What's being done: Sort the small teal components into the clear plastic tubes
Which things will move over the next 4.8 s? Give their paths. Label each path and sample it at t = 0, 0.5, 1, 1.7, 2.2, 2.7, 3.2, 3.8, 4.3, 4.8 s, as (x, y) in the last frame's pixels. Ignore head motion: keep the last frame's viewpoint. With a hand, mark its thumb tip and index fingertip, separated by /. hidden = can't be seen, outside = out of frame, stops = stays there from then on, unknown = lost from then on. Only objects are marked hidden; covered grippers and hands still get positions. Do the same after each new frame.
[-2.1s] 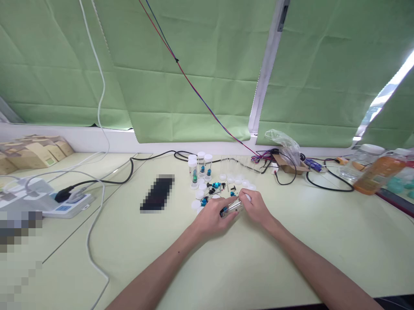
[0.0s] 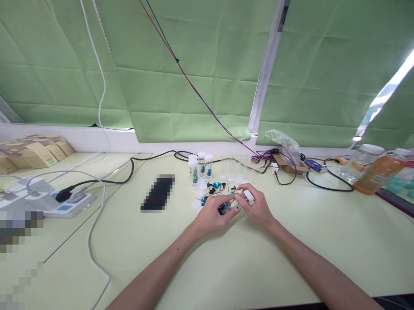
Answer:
white-capped clear tube with teal component: (234, 204) (234, 206) (235, 206) (234, 206) (235, 207) (235, 207) (234, 206) (232, 206) (234, 211) (235, 213)
left hand: (237, 209)/(241, 201) (239, 211)/(243, 196) (239, 211)/(243, 196) (239, 212)/(243, 201) (239, 213)/(244, 201) (239, 213)/(243, 200) (239, 211)/(242, 198) (236, 200)/(239, 195) (240, 208)/(244, 201) (241, 210)/(245, 202)
right hand: (237, 196)/(238, 192) (241, 192)/(242, 201) (243, 192)/(242, 200) (242, 192)/(244, 201) (242, 193)/(244, 202) (243, 194)/(244, 202) (239, 192)/(241, 199) (253, 186)/(241, 189) (242, 196)/(239, 191) (245, 195)/(243, 202)

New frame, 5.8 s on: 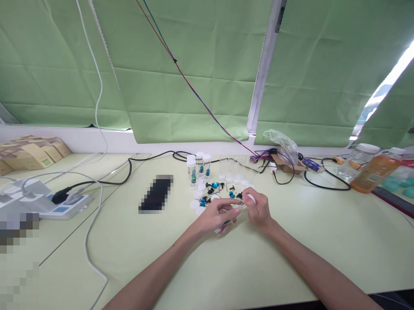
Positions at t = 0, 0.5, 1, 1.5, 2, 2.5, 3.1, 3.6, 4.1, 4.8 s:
white-capped clear tube with teal component: (235, 213) (236, 212) (232, 205) (233, 206) (234, 205) (234, 207) (234, 206) (234, 206) (229, 200) (229, 200)
left hand: (241, 210)/(245, 202) (242, 208)/(244, 202) (235, 200)/(238, 195) (239, 205)/(239, 196) (240, 210)/(242, 198) (241, 211)/(242, 200) (241, 210)/(242, 201) (240, 209)/(240, 199) (233, 196)/(231, 190) (234, 197)/(232, 189)
right hand: (247, 195)/(244, 203) (246, 194)/(243, 198) (253, 187)/(243, 187) (251, 188)/(240, 189) (241, 193)/(238, 196) (243, 193)/(243, 201) (244, 194)/(244, 202) (241, 192)/(239, 196) (246, 188)/(241, 183) (246, 187)/(239, 184)

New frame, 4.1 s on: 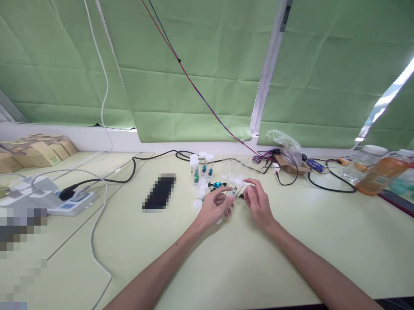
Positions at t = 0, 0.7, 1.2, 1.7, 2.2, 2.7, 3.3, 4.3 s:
white-capped clear tube with teal component: (232, 200) (231, 200) (232, 201) (235, 200) (240, 198) (226, 191) (185, 177) (191, 178)
left hand: (236, 196)/(234, 190) (237, 196)/(235, 189) (237, 200)/(233, 190) (240, 207)/(235, 190) (242, 209)/(238, 192) (231, 197)/(227, 186) (193, 177)/(185, 174) (199, 179)/(183, 170)
right hand: (249, 188)/(244, 183) (249, 188)/(242, 185) (243, 191)/(239, 185) (234, 202)/(239, 201) (239, 196)/(245, 195) (241, 197)/(241, 188) (245, 190)/(240, 194) (245, 187)/(243, 188)

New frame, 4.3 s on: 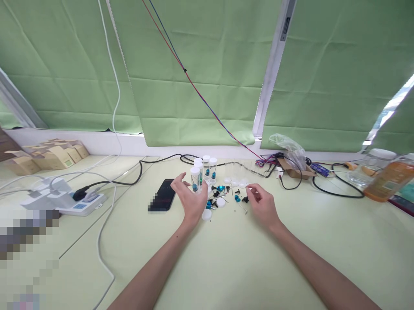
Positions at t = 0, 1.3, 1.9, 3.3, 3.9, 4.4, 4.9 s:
empty clear plastic tube: hidden hidden hidden (273, 185) (267, 185) (263, 187) (268, 186)
left hand: (203, 182)/(188, 173) (222, 202)/(226, 199) (238, 213)/(240, 217) (238, 209)/(236, 218) (231, 204)/(236, 206) (231, 204)/(236, 206) (230, 201)/(234, 199)
right hand: (248, 190)/(246, 191) (248, 196)/(244, 191) (249, 191)/(247, 189) (267, 181)/(267, 179) (258, 187)/(267, 175) (256, 190)/(259, 182) (260, 183)/(266, 178)

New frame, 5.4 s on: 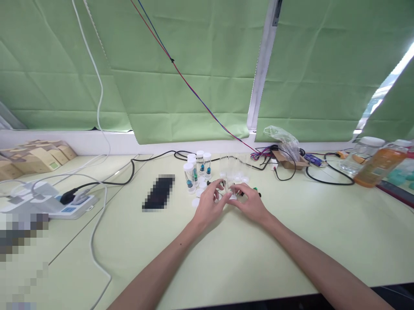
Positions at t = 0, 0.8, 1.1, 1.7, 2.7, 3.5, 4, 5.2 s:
empty clear plastic tube: (228, 189) (223, 185) (224, 187) (248, 180) (242, 175) stops
left hand: (228, 193)/(224, 181) (227, 193)/(222, 191) (228, 194)/(225, 189) (225, 194)/(227, 188) (225, 197)/(229, 198) stops
right hand: (228, 200)/(230, 190) (234, 193)/(232, 188) (233, 197)/(229, 186) (243, 181)/(246, 174) (240, 183)/(242, 176) (241, 183)/(243, 178) (231, 190)/(230, 190) (230, 191)/(230, 193)

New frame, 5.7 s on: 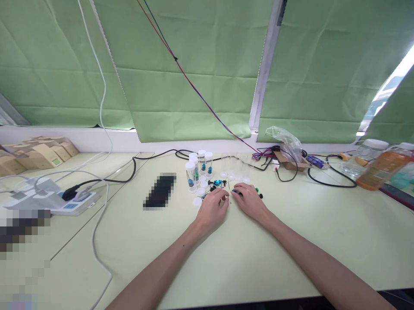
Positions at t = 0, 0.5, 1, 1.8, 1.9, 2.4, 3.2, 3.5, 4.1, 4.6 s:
left hand: (226, 199)/(230, 199) (226, 199)/(230, 200) (227, 199)/(231, 200) (220, 192)/(223, 191) (218, 192)/(222, 190) (209, 189)/(213, 185) (210, 193)/(214, 193) stops
right hand: (233, 192)/(231, 194) (233, 194)/(231, 192) (234, 193)/(230, 193) (232, 195)/(227, 192) (232, 194)/(227, 191) (235, 191)/(226, 186) (230, 199)/(227, 199) stops

